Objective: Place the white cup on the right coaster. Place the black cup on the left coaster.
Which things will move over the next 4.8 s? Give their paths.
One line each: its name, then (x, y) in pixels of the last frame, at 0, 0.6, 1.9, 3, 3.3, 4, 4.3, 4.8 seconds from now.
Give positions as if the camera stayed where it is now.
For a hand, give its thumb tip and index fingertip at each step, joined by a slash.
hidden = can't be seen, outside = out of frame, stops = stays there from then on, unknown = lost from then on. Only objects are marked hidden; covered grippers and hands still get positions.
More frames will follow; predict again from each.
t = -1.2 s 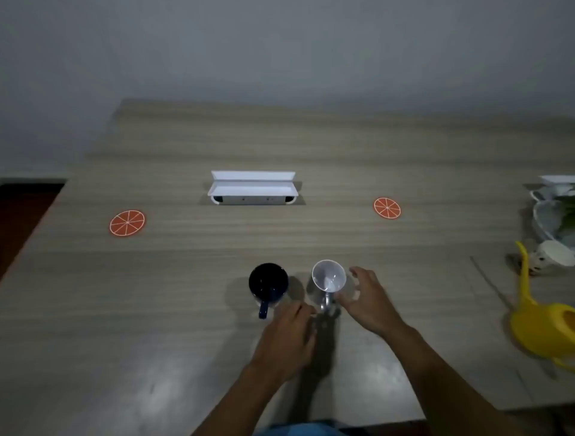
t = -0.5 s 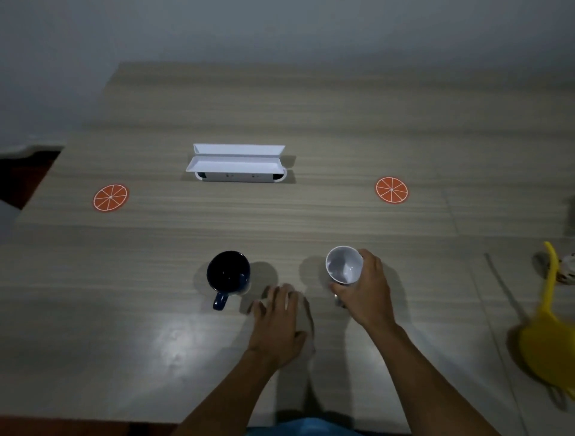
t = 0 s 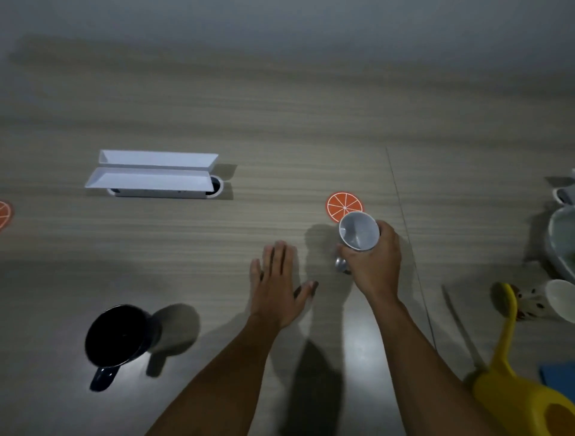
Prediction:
white cup: (358, 236) (356, 194) (352, 198) (352, 198) (352, 198) (352, 198) hidden hidden
black cup: (121, 336) (121, 336) (121, 336) (121, 336) (121, 330) (20, 277) outside outside
left hand: (313, 279)/(287, 244) (310, 276)/(285, 247) (192, 416)/(192, 372) (14, 381)/outside (13, 379)/outside outside outside outside
right hand: (337, 247)/(369, 223) (341, 205)/(366, 180) (230, 378)/(247, 342) (63, 380)/(74, 373) (80, 353)/(55, 382) (5, 288)/outside outside outside

